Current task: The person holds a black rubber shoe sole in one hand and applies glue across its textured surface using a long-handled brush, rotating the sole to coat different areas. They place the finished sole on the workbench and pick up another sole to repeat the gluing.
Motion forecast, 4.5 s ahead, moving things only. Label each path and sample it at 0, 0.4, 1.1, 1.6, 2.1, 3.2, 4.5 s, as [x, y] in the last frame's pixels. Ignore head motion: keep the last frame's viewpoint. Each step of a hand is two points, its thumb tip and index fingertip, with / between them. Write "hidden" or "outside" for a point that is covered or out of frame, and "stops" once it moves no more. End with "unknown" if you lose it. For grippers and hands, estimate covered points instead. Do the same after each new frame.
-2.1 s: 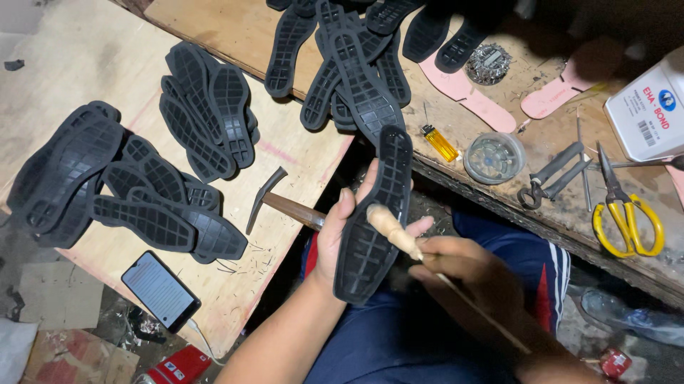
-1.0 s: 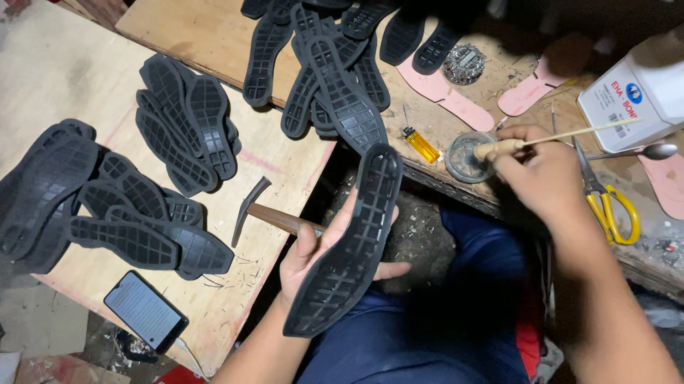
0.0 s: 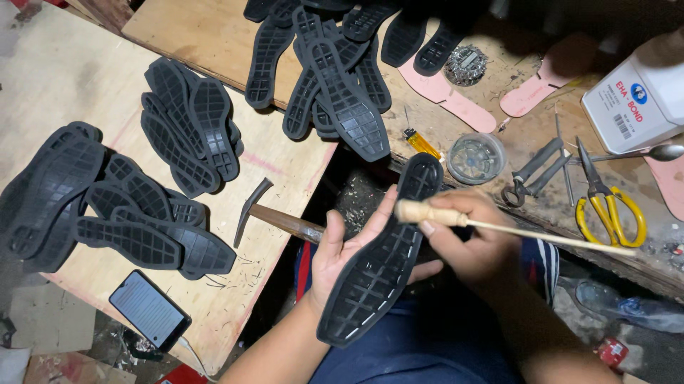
black rubber shoe sole: [385, 256] [391, 234] [387, 195] [371, 184] [366, 188] [373, 232] [359, 279]
long-handled glue brush: [502, 228] [496, 228] [444, 291] [440, 305] [482, 262] [472, 256] [480, 259]
left hand: [328, 209]/[402, 189] [330, 191]/[401, 174] [332, 159]/[388, 133] [308, 148]/[367, 120] [300, 153]/[369, 119] [342, 196]/[397, 166] [342, 258]/[401, 215]
right hand: [430, 223]/[441, 200] [425, 219]/[438, 197] [378, 285]/[386, 262] [389, 290]/[388, 277] [415, 247]/[426, 228] [408, 238]/[413, 223] [421, 228]/[434, 212]

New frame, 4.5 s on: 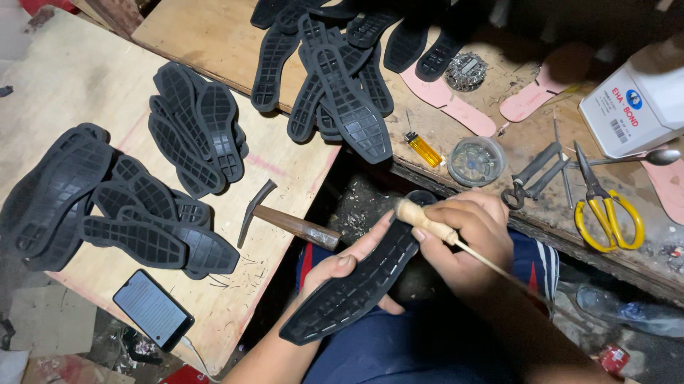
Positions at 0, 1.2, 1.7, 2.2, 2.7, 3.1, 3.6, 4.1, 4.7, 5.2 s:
black rubber shoe sole: [361, 277] [368, 307] [391, 304] [400, 223] [411, 216] [399, 242] [378, 230] [382, 241] [327, 163] [303, 120]
long-handled glue brush: [481, 258] [539, 263] [518, 321] [475, 344] [457, 320] [479, 260] [448, 321] [464, 270] [526, 255] [518, 253]
left hand: [346, 256]/[403, 216] [335, 278]/[401, 229] [336, 248]/[409, 211] [353, 178]/[414, 154] [378, 183]/[412, 164] [372, 195]/[417, 170] [341, 189]/[385, 167] [360, 214]/[398, 177] [284, 185]/[311, 171] [269, 145]/[251, 123]
right hand: [422, 228]/[435, 212] [464, 247]/[476, 230] [439, 294]/[456, 277] [404, 324]/[411, 325] [385, 302]/[390, 296] [413, 239]/[425, 223] [382, 312]/[388, 296] [404, 251]/[410, 232] [467, 244]/[470, 230] [469, 243]/[471, 231]

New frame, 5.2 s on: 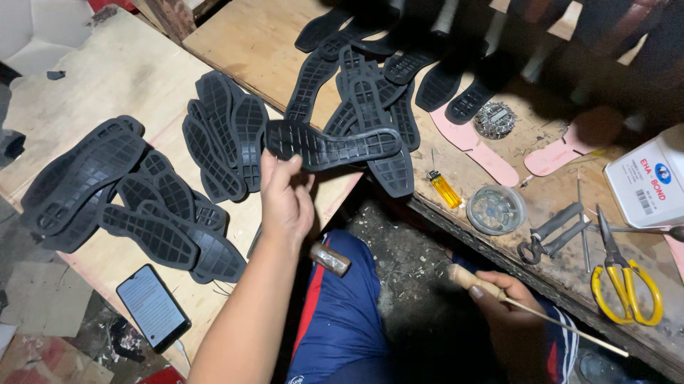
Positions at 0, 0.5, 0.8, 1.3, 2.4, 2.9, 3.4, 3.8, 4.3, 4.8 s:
black rubber shoe sole: [331, 146] [350, 108] [356, 101] [347, 133] [276, 21] [291, 15] [295, 24] stops
black rubber shoe sole: [310, 83] [310, 83] [310, 83] [310, 83] [310, 83] [310, 83] [311, 79] [303, 69] [291, 287] [354, 336]
long-handled glue brush: [526, 308] [504, 312] [499, 311] [510, 307] hidden hidden hidden [489, 326] [581, 288] [539, 209]
left hand: [293, 163]/[279, 139] [341, 114]/[317, 93] [322, 94]/[341, 91] [312, 165]/[329, 164] [261, 42]/[233, 42] [283, 44]/[251, 19] [307, 91]/[281, 77] [303, 105]/[284, 81] [212, 195]/[270, 197] [356, 314]/[375, 279]
right hand: [476, 290]/[479, 278] [441, 290]/[445, 282] [442, 302]/[431, 284] [457, 289]/[460, 282] unknown

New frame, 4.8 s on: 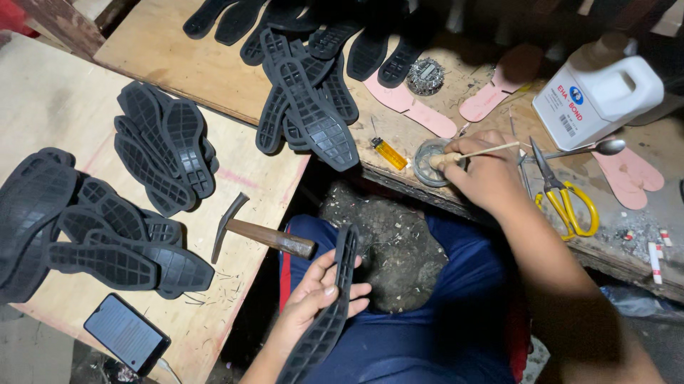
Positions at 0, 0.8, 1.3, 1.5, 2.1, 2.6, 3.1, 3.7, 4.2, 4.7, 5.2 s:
black rubber shoe sole: [329, 307] [361, 295] [367, 287] [369, 283] [341, 288] [345, 297] [342, 262] [340, 265] [337, 255] [349, 240] [354, 223]
long-handled glue brush: [481, 151] [491, 227] [459, 258] [479, 251] [456, 270] [449, 263] [455, 240] [501, 209] [476, 157] [469, 238] [455, 273]
left hand: [330, 288]/[344, 252] [354, 275]/[387, 218] [361, 292]/[384, 223] [359, 298]/[383, 224] [321, 281]/[369, 216] [334, 286]/[380, 232] [307, 262]/[368, 207] [304, 250]/[367, 214] [298, 250]/[359, 203] [309, 243]/[367, 192] [315, 221]/[370, 176]
right hand: [442, 167]/[449, 154] [428, 227]/[431, 207] [413, 237]/[429, 220] [421, 230]/[435, 215] [413, 260]/[420, 240] [408, 247]/[413, 228] [411, 246]/[415, 227] [440, 196]/[449, 183] [441, 163]/[450, 154] [413, 240]/[415, 222] [398, 277]/[400, 255]

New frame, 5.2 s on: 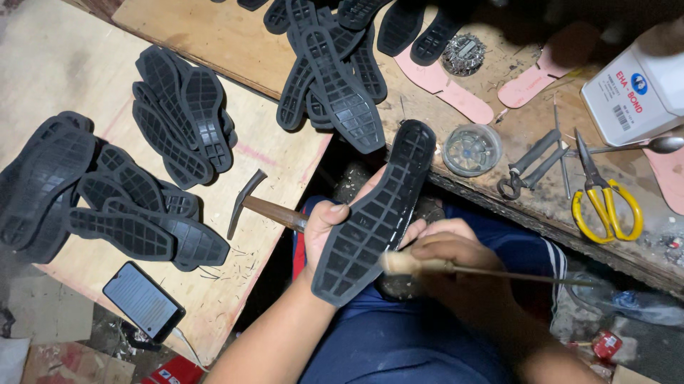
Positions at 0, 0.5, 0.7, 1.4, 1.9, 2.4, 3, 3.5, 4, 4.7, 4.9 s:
black rubber shoe sole: [379, 213] [388, 186] [387, 185] [400, 196] [400, 204] [395, 227] [382, 239] [390, 217] [391, 196] [367, 183] [378, 191]
long-handled glue brush: [481, 272] [480, 274] [470, 292] [455, 280] [452, 295] [494, 221] [495, 222] [462, 281] [440, 293] [457, 290] [461, 277]
left hand: [338, 208]/[398, 163] [350, 181]/[400, 131] [356, 175]/[396, 129] [377, 189]/[406, 141] [337, 194]/[406, 161] [324, 208]/[405, 172] [336, 209]/[402, 187] [329, 194]/[399, 169] [337, 169]/[399, 144] [308, 155]/[370, 123] [337, 165]/[383, 135]
right hand: [419, 270]/[422, 248] [412, 263]/[417, 247] [402, 284]/[404, 266] [391, 273]/[395, 250] [397, 253]/[405, 235] [421, 215]/[426, 196] [431, 212]/[439, 193] [384, 257]/[392, 238] [377, 264]/[382, 241] [398, 266]/[406, 250] [390, 250]/[393, 240]

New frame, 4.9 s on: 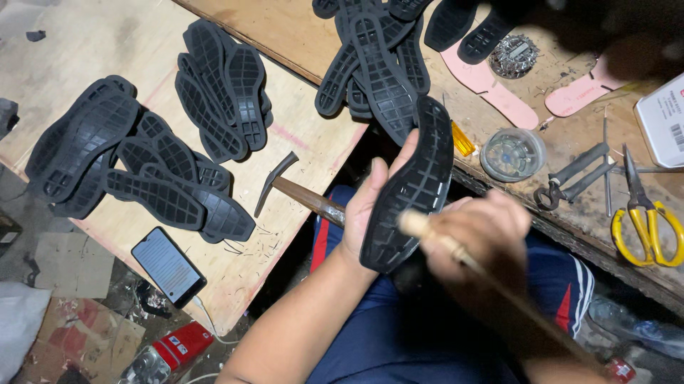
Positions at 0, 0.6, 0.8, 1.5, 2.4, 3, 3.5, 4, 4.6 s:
black rubber shoe sole: [413, 187] [409, 202] [407, 226] [387, 244] [383, 235] [374, 246] [376, 253] [377, 260] [371, 249]
long-handled glue brush: [492, 283] [454, 308] [563, 216] [539, 233] [521, 252] [557, 253] [503, 273] [532, 248] [518, 273]
left hand: [375, 156]/[424, 130] [380, 176]/[425, 153] [366, 203]/[426, 178] [364, 224]/[426, 187] [353, 220]/[413, 180] [343, 223]/[420, 196] [357, 237]/[427, 208] [354, 250]/[419, 212] [339, 231]/[414, 196]
right hand: [419, 247]/[425, 237] [405, 257]/[412, 247] [487, 193]/[498, 176] [455, 214]/[458, 195] [446, 242]/[448, 219] [483, 226]/[491, 206] [433, 234]/[446, 216] [470, 209]/[484, 193] [459, 238]/[470, 218]

